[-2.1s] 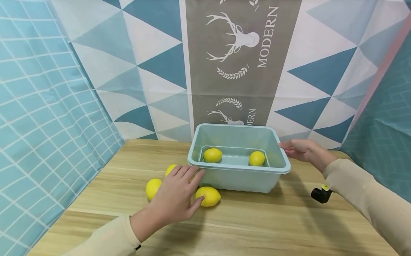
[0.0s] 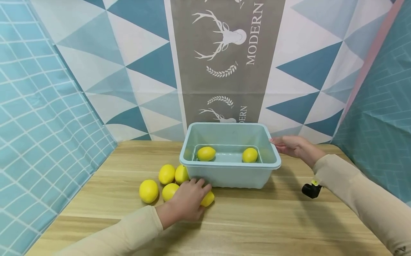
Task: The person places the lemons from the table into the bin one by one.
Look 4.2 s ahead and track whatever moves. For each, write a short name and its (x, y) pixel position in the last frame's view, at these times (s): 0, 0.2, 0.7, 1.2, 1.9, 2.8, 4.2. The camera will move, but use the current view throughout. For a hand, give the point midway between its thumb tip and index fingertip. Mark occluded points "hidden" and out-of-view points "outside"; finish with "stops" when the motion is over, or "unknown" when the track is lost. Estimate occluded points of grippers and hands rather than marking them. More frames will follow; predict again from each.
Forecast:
yellow lemon: (204, 198) (204, 204) (201, 204) (202, 206) (205, 211) (203, 211) (208, 177)
left hand: (202, 201) (202, 206) (200, 208) (200, 209) (203, 214) (200, 216) (205, 183)

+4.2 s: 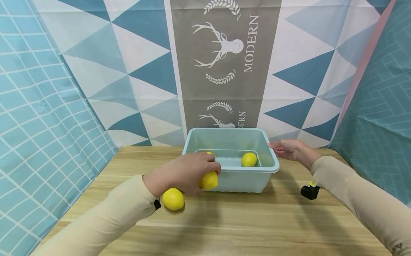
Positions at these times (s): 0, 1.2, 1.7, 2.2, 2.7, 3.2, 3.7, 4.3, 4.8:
yellow lemon: (207, 180) (212, 146) (214, 141) (215, 136) (218, 135) (219, 139) (238, 165) stops
left hand: (205, 185) (209, 152) (211, 146) (212, 140) (215, 139) (216, 139) (204, 141) (188, 159) (178, 171)

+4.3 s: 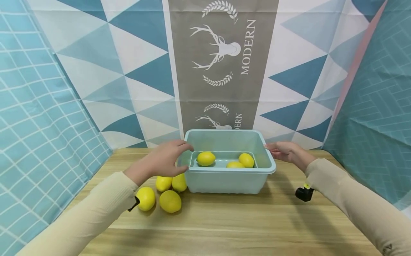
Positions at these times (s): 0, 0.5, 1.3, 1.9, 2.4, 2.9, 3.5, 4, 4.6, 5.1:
left hand: (186, 161) (176, 172) (163, 185) (165, 199) (167, 205) (170, 205) (171, 207) (170, 205) (172, 206) (172, 207)

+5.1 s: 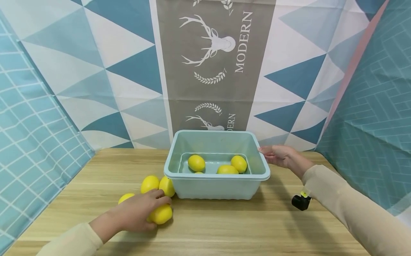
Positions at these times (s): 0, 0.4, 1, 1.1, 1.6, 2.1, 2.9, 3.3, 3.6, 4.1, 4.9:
yellow lemon: (161, 213) (165, 212) (168, 208) (168, 206) (173, 188) (179, 166) (191, 153) (196, 150) (199, 148) (202, 149) (209, 163)
left hand: (158, 217) (163, 216) (167, 212) (167, 210) (172, 191) (178, 169) (190, 157) (195, 154) (198, 152) (201, 154) (207, 147)

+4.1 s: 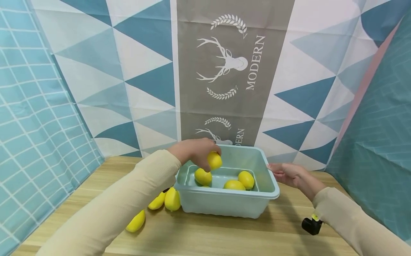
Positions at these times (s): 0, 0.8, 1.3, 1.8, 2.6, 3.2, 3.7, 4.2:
yellow lemon: (213, 161) (219, 174) stops
yellow lemon: (135, 220) (135, 220) (135, 220) (135, 220) (135, 220) (142, 214) (145, 214) (144, 218)
left hand: (210, 165) (217, 159) (198, 156) (167, 157) (142, 192) (137, 207) (142, 209) (144, 208)

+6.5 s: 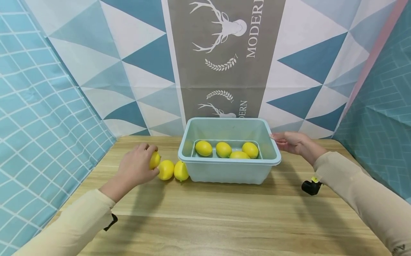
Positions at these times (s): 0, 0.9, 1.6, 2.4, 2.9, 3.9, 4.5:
yellow lemon: (153, 159) (161, 147) (170, 141) (180, 133) (188, 130) (207, 126) (212, 149)
left hand: (151, 160) (160, 149) (169, 144) (178, 136) (187, 133) (209, 128) (214, 122)

